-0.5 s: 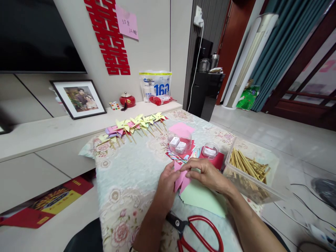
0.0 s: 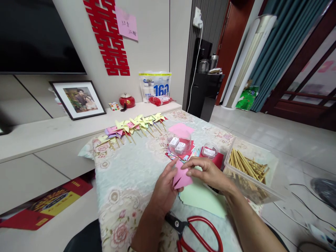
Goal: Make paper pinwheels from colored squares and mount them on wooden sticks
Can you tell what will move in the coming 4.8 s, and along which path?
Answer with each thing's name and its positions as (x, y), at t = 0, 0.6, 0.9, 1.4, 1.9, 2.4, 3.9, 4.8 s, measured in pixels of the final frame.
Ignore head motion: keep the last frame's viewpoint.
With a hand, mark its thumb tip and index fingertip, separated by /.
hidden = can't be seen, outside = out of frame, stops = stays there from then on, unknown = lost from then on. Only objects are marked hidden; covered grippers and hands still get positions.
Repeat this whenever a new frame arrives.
pink paper square: (181, 176) (179, 161) (183, 166) (181, 175) (184, 172) (182, 171) (183, 174) (181, 177)
left hand: (180, 168)/(179, 159) (182, 166)/(179, 162) (185, 170)/(183, 166) (181, 167)/(182, 170) (174, 164)/(180, 168) (182, 168)/(180, 167) (182, 173)/(178, 161) (176, 165)/(174, 170)
right hand: (186, 172)/(182, 170) (185, 165)/(184, 147) (184, 165)/(185, 164) (182, 168)/(183, 168) (186, 165)/(184, 168) (185, 165)/(182, 158) (183, 165)/(184, 168) (181, 168)/(181, 170)

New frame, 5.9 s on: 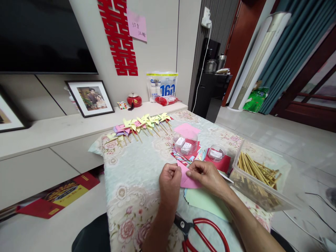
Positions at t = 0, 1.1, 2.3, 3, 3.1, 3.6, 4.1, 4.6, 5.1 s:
pink paper square: (187, 178) (190, 181) (187, 174) (188, 168) (187, 172) (184, 167) (180, 165) stops
left hand: (181, 167)/(178, 172) (186, 170)/(183, 167) (192, 175)/(187, 169) (178, 162)/(186, 167) (183, 165)/(188, 166) (185, 167)/(178, 163) (185, 166)/(178, 160) stops
right hand: (187, 172)/(189, 176) (188, 170)/(194, 176) (190, 169)/(192, 175) (196, 164)/(192, 166) (195, 168)/(190, 168) (198, 159)/(193, 166) (193, 166)/(193, 162) (195, 166)/(196, 162) (194, 166)/(196, 166)

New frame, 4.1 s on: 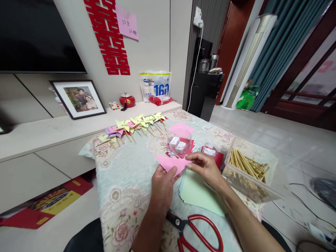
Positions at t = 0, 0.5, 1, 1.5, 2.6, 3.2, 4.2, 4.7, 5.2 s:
pink paper square: (174, 165) (173, 164) (173, 164) (176, 170) stops
left hand: (179, 165)/(172, 160) (177, 165)/(171, 158) (179, 166)/(174, 159) (177, 164)/(177, 161) (179, 164)/(179, 164) (180, 165)/(176, 161) (177, 164)/(177, 163) stops
right hand: (187, 165)/(187, 160) (188, 164)/(189, 160) (187, 165)/(189, 165) (188, 165)/(192, 168) (186, 165)/(191, 167) (186, 164)/(187, 163) (184, 169)/(183, 163) (184, 168)/(184, 164) (181, 170)/(180, 166)

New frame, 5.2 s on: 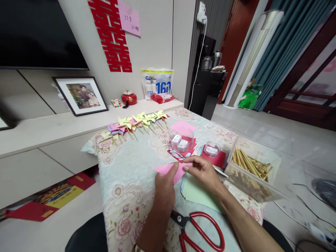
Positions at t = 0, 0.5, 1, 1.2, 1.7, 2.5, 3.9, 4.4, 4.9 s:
pink paper square: (177, 170) (177, 171) (177, 172) (177, 171) (177, 170) (183, 170) (184, 169) (182, 168) (181, 167)
left hand: (181, 163)/(180, 162) (185, 165)/(184, 164) (178, 161)/(178, 163) (176, 160)/(177, 162) (184, 163)/(183, 163) (181, 162)/(182, 164) (186, 166)/(184, 168) (181, 163)/(180, 167) (179, 162)/(178, 166)
right hand: (184, 168)/(183, 163) (185, 165)/(187, 169) (184, 165)/(188, 169) (185, 165)/(189, 169) (185, 164)/(190, 169) (188, 163)/(191, 166) (187, 165)/(190, 169) (188, 163)/(191, 168) (189, 165)/(188, 158)

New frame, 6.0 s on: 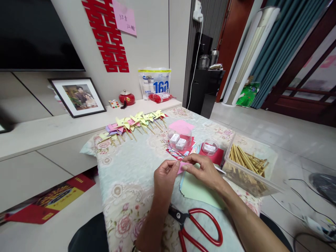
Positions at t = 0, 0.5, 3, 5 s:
pink paper square: (182, 167) (181, 165) (145, 172) (156, 159)
red-handled scissors: (187, 219) (187, 219) (185, 211) (188, 202)
left hand: (180, 162)/(179, 165) (179, 161)/(176, 156) (147, 163)/(144, 168) (151, 157)/(149, 155)
right hand: (183, 166)/(182, 163) (183, 164)/(186, 168) (186, 228)/(188, 219) (189, 229)/(198, 224)

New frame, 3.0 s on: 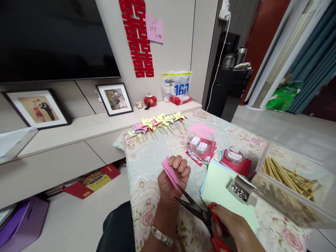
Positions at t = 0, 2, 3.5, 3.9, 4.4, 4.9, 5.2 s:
pink paper square: (170, 172) (178, 160) (181, 160) (186, 162) (191, 163) (194, 163) (203, 168)
red-handled scissors: (208, 219) (212, 211) (214, 213) (216, 210) (218, 205) (232, 192) (224, 161)
left hand: (173, 163)/(169, 168) (174, 157)/(173, 155) (177, 156)/(176, 157) (182, 156)/(181, 157) (189, 158)/(189, 157) (192, 159)/(191, 161) (205, 166)/(204, 166)
right hand: (210, 238)/(212, 229) (214, 240)/(223, 238) (219, 236)/(226, 237) (213, 224)/(222, 231) (215, 220)/(212, 223) (215, 208)/(218, 200) (214, 167)/(216, 164)

